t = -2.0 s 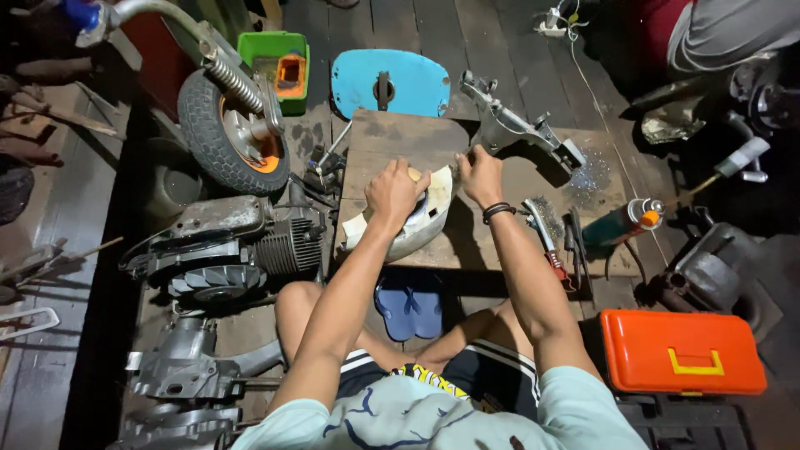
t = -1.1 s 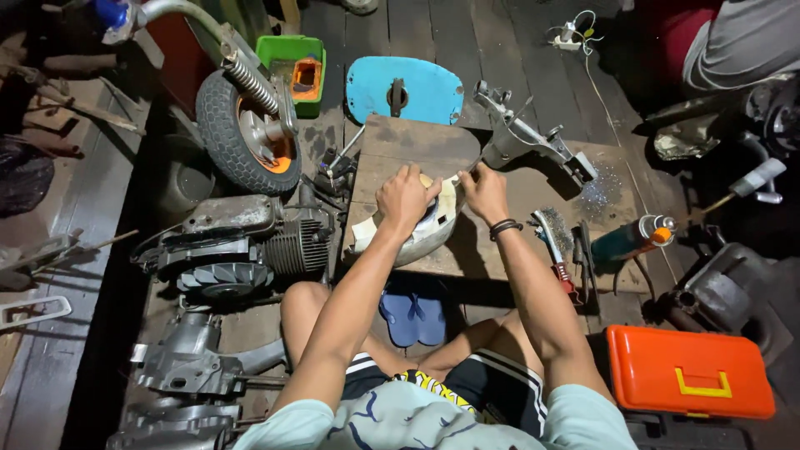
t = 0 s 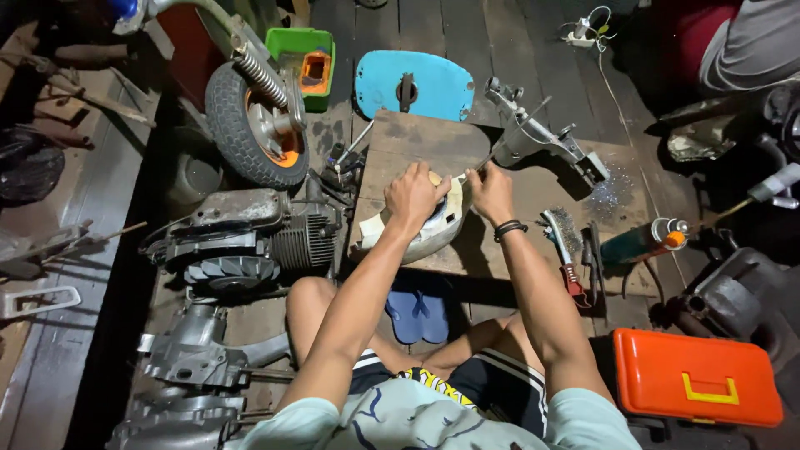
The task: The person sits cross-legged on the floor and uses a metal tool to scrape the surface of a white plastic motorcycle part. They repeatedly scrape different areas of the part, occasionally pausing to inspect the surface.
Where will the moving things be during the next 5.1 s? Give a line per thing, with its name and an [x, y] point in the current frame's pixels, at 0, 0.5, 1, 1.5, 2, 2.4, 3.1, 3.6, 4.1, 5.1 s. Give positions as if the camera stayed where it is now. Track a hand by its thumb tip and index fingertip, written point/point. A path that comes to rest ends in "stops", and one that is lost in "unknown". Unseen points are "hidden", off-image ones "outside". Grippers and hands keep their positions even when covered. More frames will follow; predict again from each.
flat metal file: [482, 164] [486, 163] [483, 169] [482, 169] [480, 169] [477, 170] [520, 217] [509, 223] [504, 221] [522, 178]
right hand: [469, 172]/[475, 174] [477, 167]/[485, 170] [467, 174]/[475, 177] [466, 175]/[474, 176] [464, 175]/[472, 175] [464, 177]/[474, 184] [496, 222]/[502, 221] [486, 237]/[495, 245] [487, 240]/[493, 243] [496, 208]/[507, 207]

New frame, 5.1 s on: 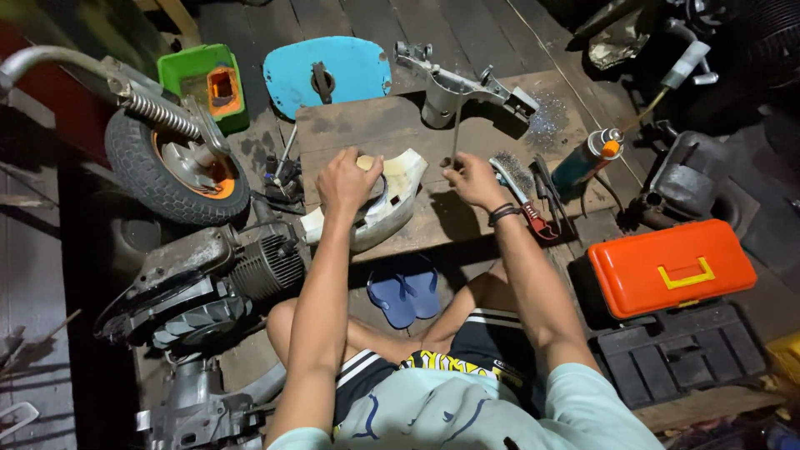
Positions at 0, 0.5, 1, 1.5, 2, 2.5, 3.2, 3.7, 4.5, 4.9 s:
flat metal file: [455, 135] [474, 91] [434, 119] [432, 125] [428, 123] [419, 128] [420, 130] [423, 128] [418, 134] [416, 133]
right hand: [440, 173]/[450, 168] [438, 131]/[439, 131] [421, 131]/[426, 126] [416, 135]/[426, 134] [415, 140]/[422, 135] [404, 144]/[416, 143] [402, 147]/[413, 146] [414, 141]/[422, 137] [406, 146]/[416, 146] [405, 145]/[416, 144]

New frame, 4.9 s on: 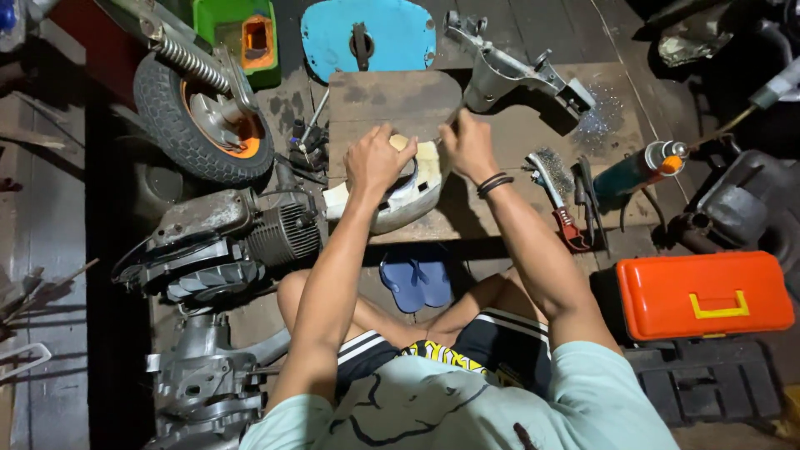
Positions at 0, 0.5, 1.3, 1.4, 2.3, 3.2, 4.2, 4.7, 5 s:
flat metal file: [456, 115] [452, 113] [455, 112] [459, 108] [449, 97] [440, 141] [433, 127] stops
right hand: [442, 127]/[454, 127] [437, 126]/[447, 126] [437, 130]/[447, 130] [443, 125]/[454, 123] [433, 129]/[438, 119] [464, 170]/[464, 167] [443, 161]/[447, 144] [446, 156]/[452, 155] [441, 151]/[440, 138]

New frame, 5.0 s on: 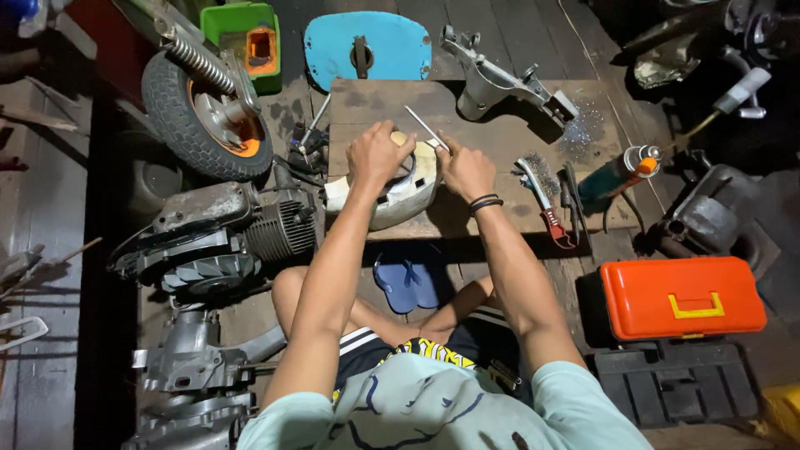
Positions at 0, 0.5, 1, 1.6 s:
flat metal file: [428, 129] [424, 122] [426, 124] [508, 146]
right hand: [438, 149]/[438, 138] [438, 145]/[440, 141] [439, 148]/[445, 147] [502, 167]/[510, 187]

